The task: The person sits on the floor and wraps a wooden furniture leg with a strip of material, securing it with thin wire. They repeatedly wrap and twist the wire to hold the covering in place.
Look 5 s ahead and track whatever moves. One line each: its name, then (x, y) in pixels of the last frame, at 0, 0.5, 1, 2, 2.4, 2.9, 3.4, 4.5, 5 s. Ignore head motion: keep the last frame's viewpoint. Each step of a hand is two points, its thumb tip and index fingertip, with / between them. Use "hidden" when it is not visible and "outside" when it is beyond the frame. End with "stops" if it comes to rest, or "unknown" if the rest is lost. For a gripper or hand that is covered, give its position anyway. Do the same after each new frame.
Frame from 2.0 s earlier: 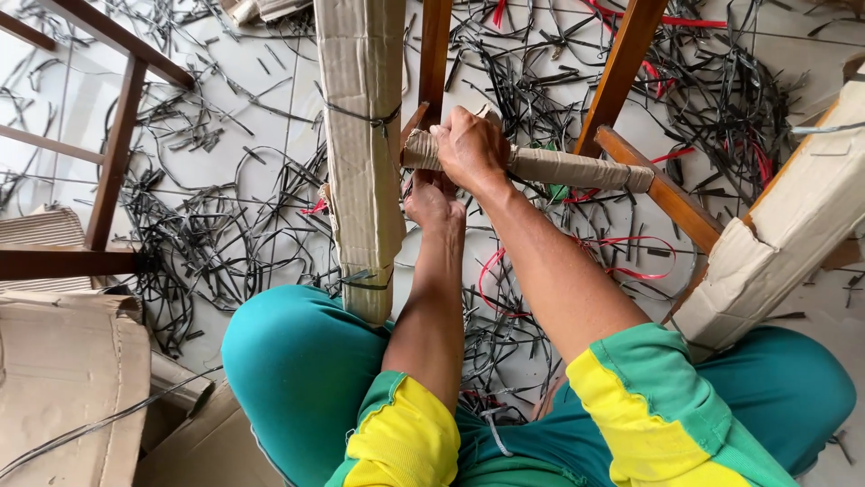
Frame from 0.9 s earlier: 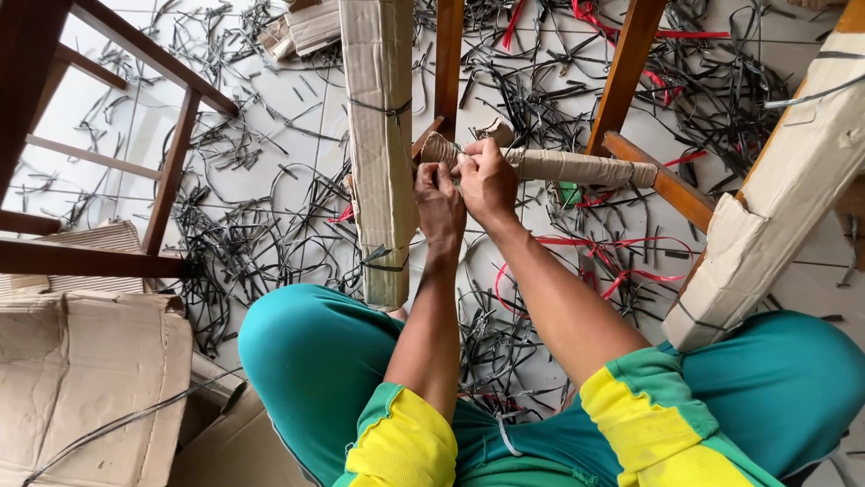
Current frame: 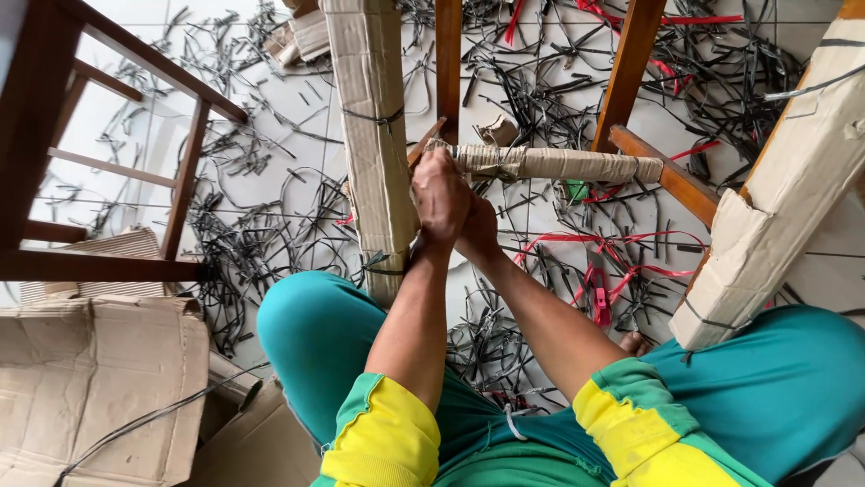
thin black tying strip: (456, 162) (461, 165) (460, 164) (461, 170) (457, 168) (459, 169) (455, 170) (453, 175) (434, 165)
right hand: (445, 200)/(446, 199) (457, 193)/(462, 177) (460, 175)/(452, 174) (455, 171)/(455, 189) (452, 171)/(456, 190) (457, 176)/(458, 190) (459, 204)/(451, 211) (471, 205)/(470, 211) (436, 165)/(440, 161)

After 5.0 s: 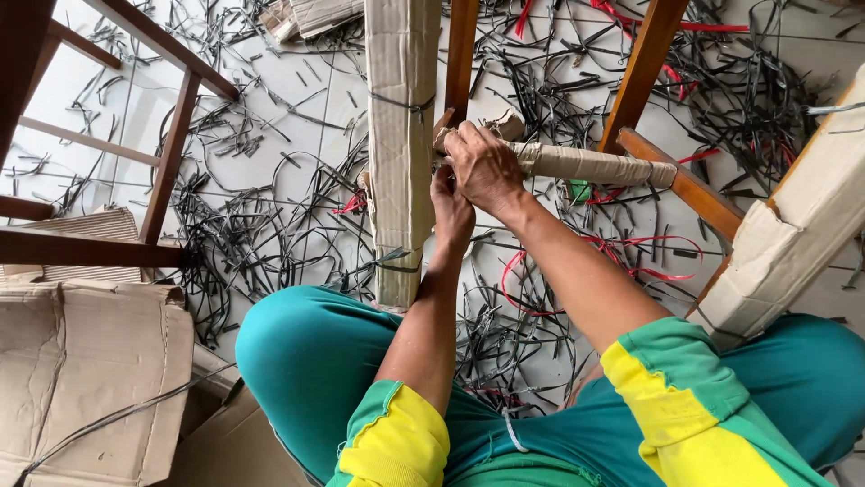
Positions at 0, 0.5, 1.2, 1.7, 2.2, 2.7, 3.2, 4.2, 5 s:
thin black tying strip: (445, 157) (461, 156) (464, 154) (466, 162) (467, 166) (472, 147) (467, 148) stops
left hand: (464, 166)/(466, 161) (462, 169)/(468, 166) (460, 193)/(464, 180) (476, 199)/(479, 192) (465, 202)/(476, 199) (479, 168)/(475, 151) (475, 156)/(461, 147) (475, 156)/(478, 158) (462, 158)/(468, 157)
right hand: (447, 157)/(452, 153) (461, 158)/(463, 154) (469, 147)/(463, 161) (456, 161)/(465, 186) (468, 147)/(470, 168) (480, 135)/(480, 144) (473, 147)/(472, 146) (578, 90)/(570, 94) (468, 165)/(473, 157)

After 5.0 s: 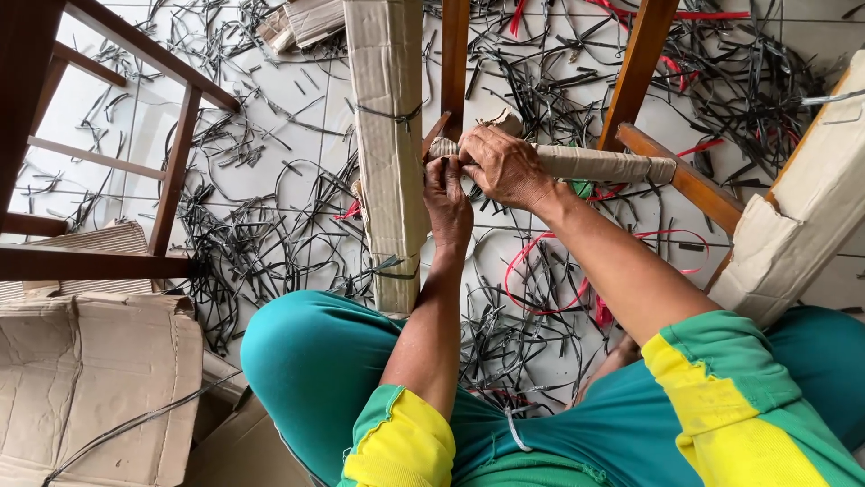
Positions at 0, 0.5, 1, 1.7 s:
left hand: (452, 160)/(459, 159) (448, 158)/(428, 131) (451, 179)/(423, 151) (456, 169)/(465, 177)

